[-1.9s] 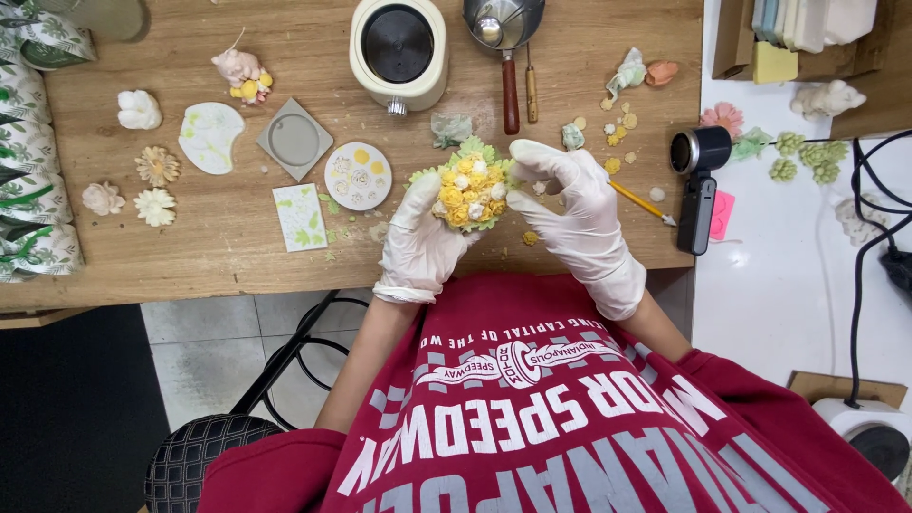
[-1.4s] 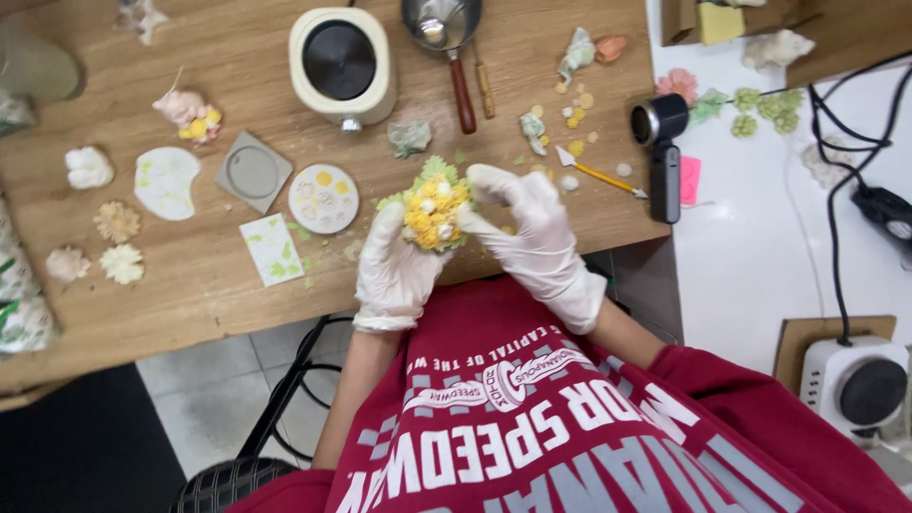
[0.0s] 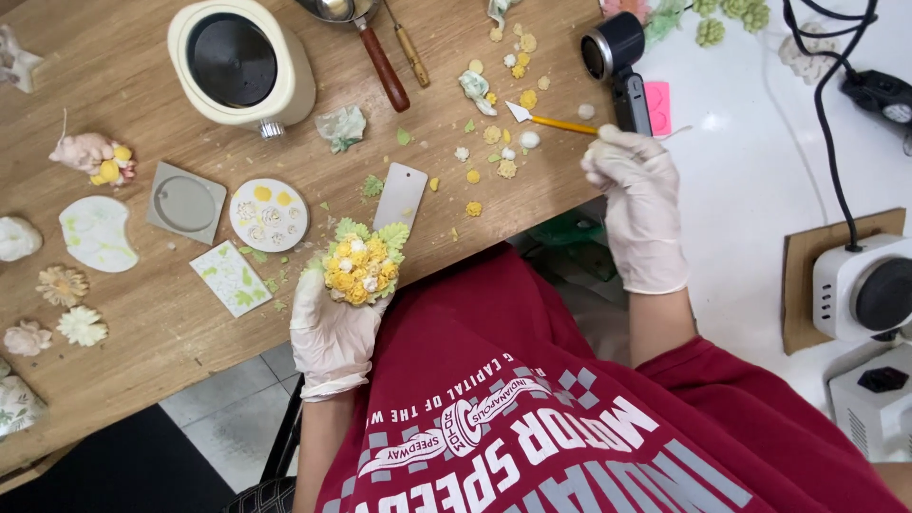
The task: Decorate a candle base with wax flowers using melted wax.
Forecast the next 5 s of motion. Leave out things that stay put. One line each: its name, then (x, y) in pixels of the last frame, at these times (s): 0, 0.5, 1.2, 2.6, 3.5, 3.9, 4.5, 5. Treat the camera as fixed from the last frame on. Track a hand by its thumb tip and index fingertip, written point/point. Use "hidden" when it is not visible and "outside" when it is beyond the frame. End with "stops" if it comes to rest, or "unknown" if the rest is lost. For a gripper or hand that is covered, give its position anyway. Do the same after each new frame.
yellow flower-covered candle: (361, 265) (313, 290) (264, 350) (341, 244) (334, 228) (334, 225) (337, 227) (345, 227)
left hand: (311, 271)/(339, 238) (260, 311)/(291, 268) (207, 389)/(236, 333) (300, 260)/(312, 230) (291, 251)/(304, 218) (286, 247)/(303, 213) (288, 246)/(306, 210) (299, 245)/(309, 216)
right hand: (596, 154)/(601, 134) (553, 155)/(557, 134) (434, 182)/(431, 150) (369, 239)/(360, 206) (352, 236)/(349, 189) (361, 215)/(362, 170) (370, 223)/(368, 174) (370, 218)/(358, 164)

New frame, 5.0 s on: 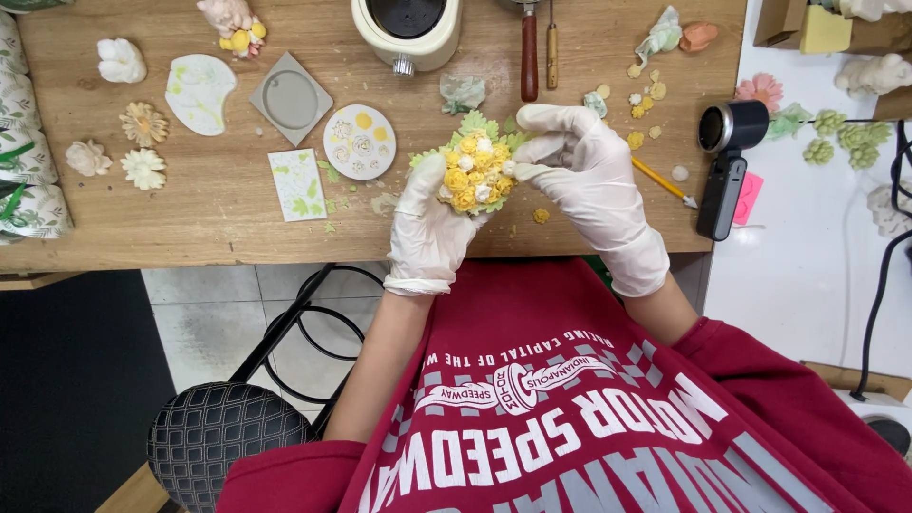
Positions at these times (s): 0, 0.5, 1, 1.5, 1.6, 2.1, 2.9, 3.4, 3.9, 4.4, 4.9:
yellow flower-covered candle: (476, 168) (472, 168) (472, 168) (469, 167) (467, 168) (441, 171) (445, 184) (449, 187) (455, 190) stops
left hand: (432, 166)/(446, 145) (429, 166)/(443, 145) (431, 165)/(445, 145) (427, 165)/(443, 143) (424, 164)/(441, 142) (398, 160)/(435, 141) (405, 188)/(421, 174) (411, 192)/(431, 180) (422, 196)/(432, 189) (418, 220)/(416, 208) (353, 293)/(369, 272)
right hand: (517, 169)/(531, 116) (514, 170)/(522, 121) (506, 173)/(520, 121) (505, 176)/(517, 124) (509, 173)/(523, 120) (557, 128)/(548, 116) (531, 146)/(493, 159) (527, 154)/(505, 168) (536, 157)/(513, 169) (549, 168)/(547, 161) (585, 71)/(572, 74)

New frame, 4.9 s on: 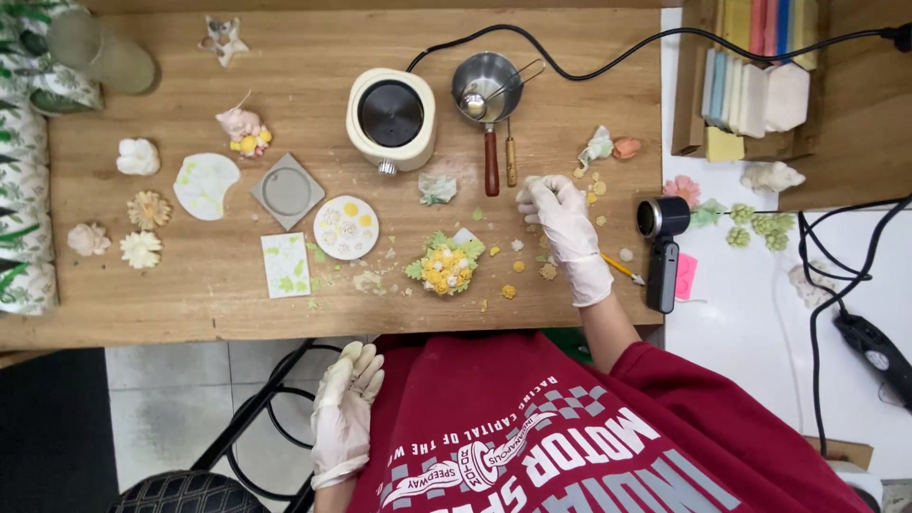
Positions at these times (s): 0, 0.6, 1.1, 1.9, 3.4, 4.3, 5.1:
steel pot with wooden handle: (486, 87) (491, 94) (423, 84) (324, 143) (268, 264) (291, 264) (253, 268)
small metal spoon with wire handle: (480, 101) (480, 101) (480, 101) (480, 101) (319, 263) (346, 269) (383, 241)
left hand: (340, 362)/(355, 344) (251, 331)/(267, 315) (213, 290)/(229, 278) (264, 255)/(299, 243) (298, 318)/(308, 331) (309, 315)/(312, 321) (280, 312)/(285, 321)
right hand: (534, 181)/(526, 183) (492, 153)/(495, 157) (445, 157)/(441, 159) (347, 237)/(354, 230) (304, 264)/(315, 255) (341, 254)/(339, 251) (392, 225)/(387, 232)

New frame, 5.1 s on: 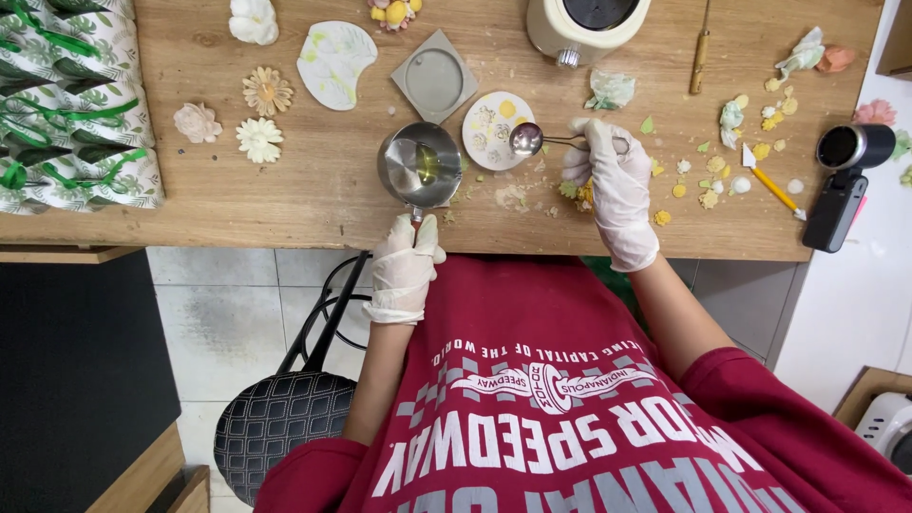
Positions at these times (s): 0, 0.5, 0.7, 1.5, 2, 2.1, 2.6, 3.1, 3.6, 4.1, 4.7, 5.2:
steel pot with wooden handle: (420, 165) (412, 167) (412, 168) (432, 166) (522, 107) (546, 85) outside outside (255, 204) (298, 153) (302, 149) (306, 145)
small metal spoon with wire handle: (530, 138) (524, 141) (525, 141) (550, 117) (520, 130) (305, 133) stops
left hand: (434, 218)/(428, 227) (427, 222)/(419, 229) (427, 223)/(420, 232) (443, 221)/(435, 230) (513, 175)/(508, 188) (533, 156)/(528, 170) (619, 6)/(609, 41) (412, 90)/(420, 100) (294, 238)/(311, 238) (336, 203)/(346, 205) (336, 198)/(348, 202) (339, 197)/(352, 200)
right hand: (592, 124)/(573, 131) (574, 138)/(560, 135) (570, 142)/(560, 134) (644, 114)/(609, 120) (578, 157)/(583, 121) (619, 165)/(636, 115) (740, 219)/(737, 206) (703, 198)/(708, 186) (625, 172)/(626, 175) (620, 170)/(615, 174) (648, 163)/(629, 173) (624, 146)/(632, 152)

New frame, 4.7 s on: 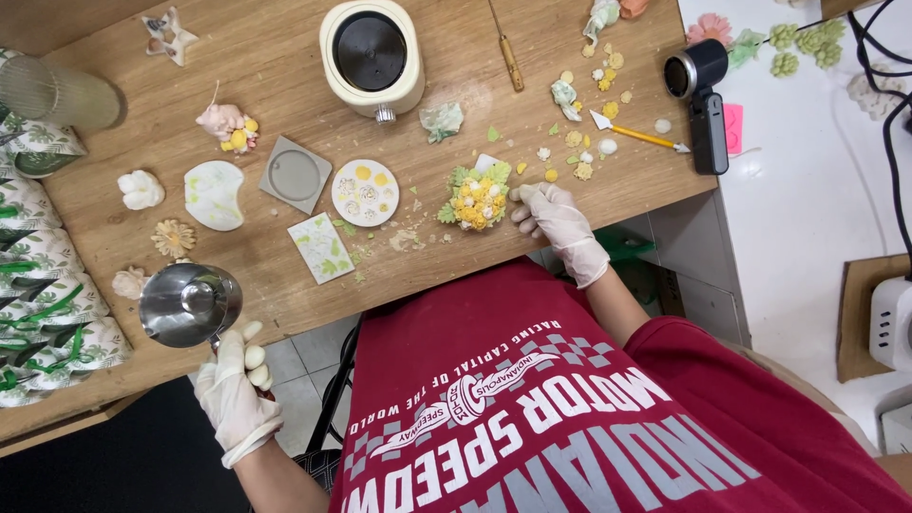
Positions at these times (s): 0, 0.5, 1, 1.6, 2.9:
steel pot with wooden handle: (190, 304) (191, 300) (192, 301) (201, 286) (153, 288)
left hand: (231, 331)/(249, 327) (233, 329)/(251, 325) (231, 328)/(250, 324) (244, 318)/(260, 317) (207, 324)/(228, 320)
right hand: (521, 190)/(515, 201) (491, 184)/(509, 183) (547, 164)/(544, 178) (585, 168)/(586, 164) (390, 260)/(366, 246)

